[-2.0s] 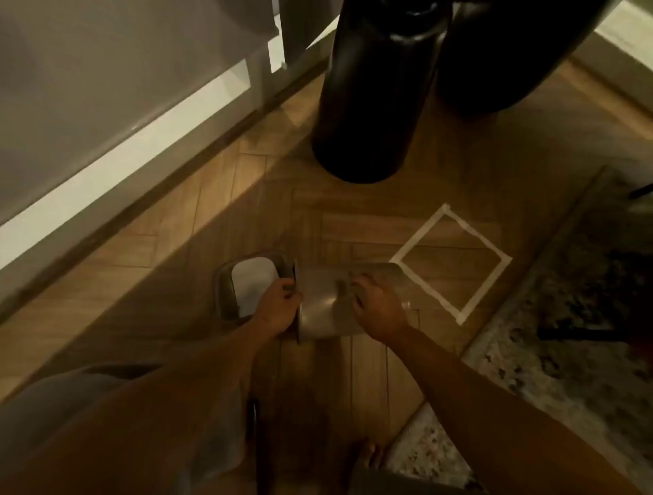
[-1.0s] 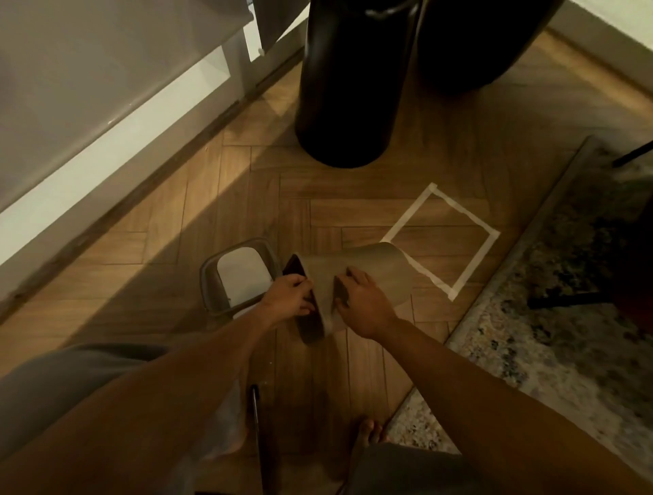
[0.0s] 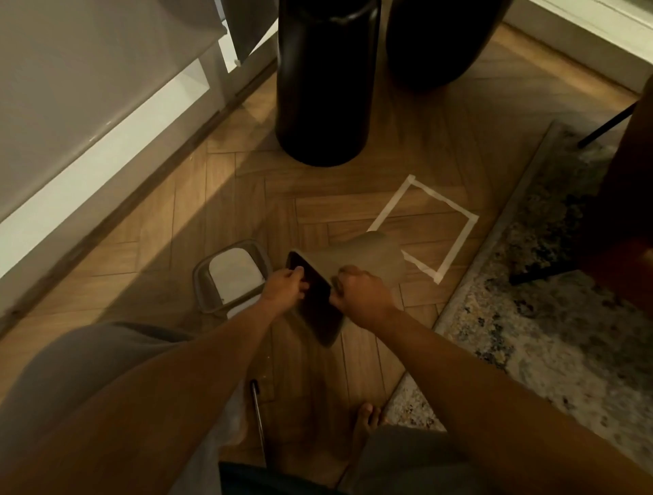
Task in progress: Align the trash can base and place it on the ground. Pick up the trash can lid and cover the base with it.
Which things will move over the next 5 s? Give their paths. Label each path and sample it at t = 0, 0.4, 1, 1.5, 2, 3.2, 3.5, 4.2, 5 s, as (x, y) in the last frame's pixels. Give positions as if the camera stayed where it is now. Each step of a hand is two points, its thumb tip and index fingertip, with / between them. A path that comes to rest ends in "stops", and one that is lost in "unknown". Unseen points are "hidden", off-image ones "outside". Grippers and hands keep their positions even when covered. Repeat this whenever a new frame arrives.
beige trash can base: (342, 278) (327, 265) (352, 280) (379, 299) (388, 307) (384, 314) stops
trash can lid with white swing flap: (233, 277) (233, 277) (233, 277) (233, 277) (233, 277) (233, 276) (235, 278) (249, 280) (301, 246)
left hand: (299, 268)/(305, 279) (287, 277)/(280, 281) (304, 270)/(308, 263) (333, 284)/(330, 274) (340, 287)/(334, 278) (194, 305)/(198, 309) (207, 302)/(203, 307) (223, 278)/(226, 281) (271, 206)/(262, 208)
right hand: (330, 291)/(339, 291) (354, 261)/(365, 273) (386, 307)/(394, 312) (408, 328)/(425, 305) (420, 328)/(441, 301) (253, 295)/(255, 279) (254, 303)/(255, 287) (258, 298)/(260, 283) (329, 268)/(320, 262)

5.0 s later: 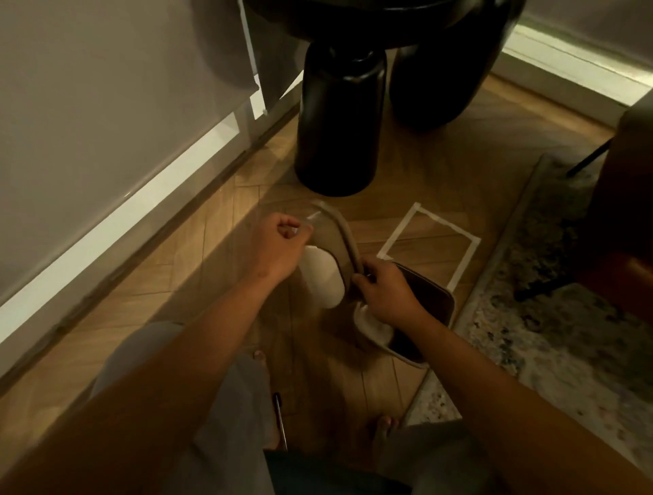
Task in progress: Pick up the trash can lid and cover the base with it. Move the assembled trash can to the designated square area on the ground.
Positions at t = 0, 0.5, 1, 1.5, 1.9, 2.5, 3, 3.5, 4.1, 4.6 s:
beige trash can base: (406, 314) (406, 314) (406, 314) (406, 314) (406, 314) (406, 314) (406, 314) (406, 314) (399, 328) (405, 332)
trash can lid with white swing flap: (326, 260) (393, 275) (411, 297) (422, 284) (410, 310) (408, 309) (407, 309) (405, 309) (406, 307) (412, 309)
left hand: (310, 222)/(302, 224) (387, 230)/(377, 207) (419, 246)/(406, 229) (416, 229)/(393, 238) (398, 265)/(389, 268) (394, 266)/(384, 271) (366, 282)/(365, 288) (357, 303)/(359, 306) (363, 286)/(363, 285) (374, 284)/(370, 288)
right hand: (356, 274)/(347, 269) (434, 248)/(420, 245) (462, 264)/(454, 270) (474, 274)/(465, 268) (455, 301)/(446, 298) (448, 308)/(445, 300) (418, 281)/(432, 258) (384, 279)/(396, 260) (416, 297)/(463, 284) (420, 324)/(447, 308)

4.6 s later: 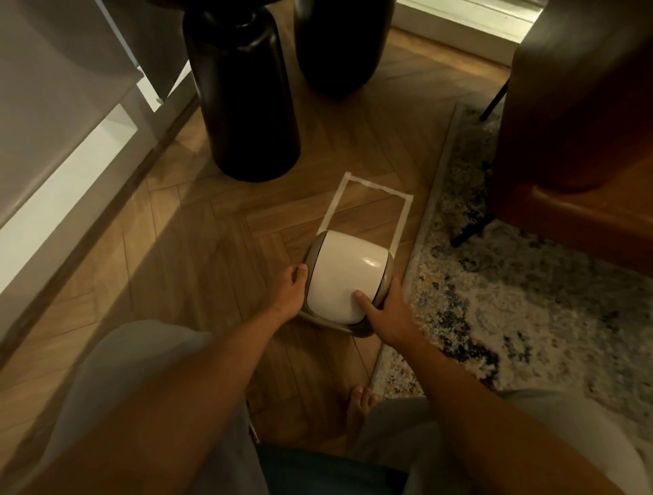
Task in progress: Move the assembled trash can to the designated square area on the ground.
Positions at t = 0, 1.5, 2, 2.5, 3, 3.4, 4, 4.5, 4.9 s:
beige trash can base: (344, 304) (338, 305) (345, 268) (358, 237) (370, 208) (373, 181) (369, 163) (370, 168) (371, 182)
trash can lid with white swing flap: (347, 280) (347, 272) (355, 237) (366, 209) (380, 169) (383, 134) (379, 116) (380, 124) (383, 137)
left hand: (304, 264)/(304, 269) (314, 278)/(299, 272) (323, 243)/(311, 235) (337, 211)/(328, 203) (354, 174)/(342, 165) (359, 142)/(347, 133) (357, 117)/(351, 116) (344, 128)/(345, 125) (343, 147)/(345, 134)
right hand: (354, 294)/(380, 271) (349, 304)/(387, 284) (357, 267)/(392, 249) (370, 234)/(404, 216) (387, 190)/(413, 174) (388, 156)/(412, 140) (384, 136)/(404, 123) (408, 126)/(405, 134) (413, 158)/(415, 142)

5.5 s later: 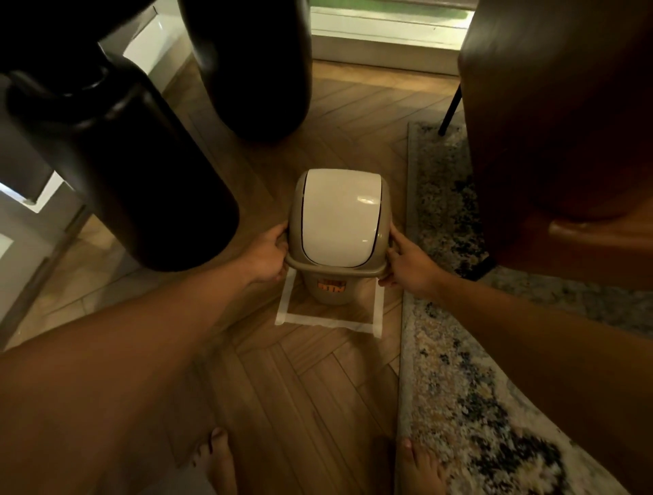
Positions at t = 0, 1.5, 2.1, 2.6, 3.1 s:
left hand: (285, 242)/(291, 219) (303, 253)/(289, 217) (313, 264)/(293, 199) (310, 263)/(297, 199) (307, 262)/(283, 212)
right hand: (382, 246)/(386, 216) (380, 260)/(387, 221) (368, 275)/(404, 203) (371, 276)/(388, 208) (366, 267)/(387, 222)

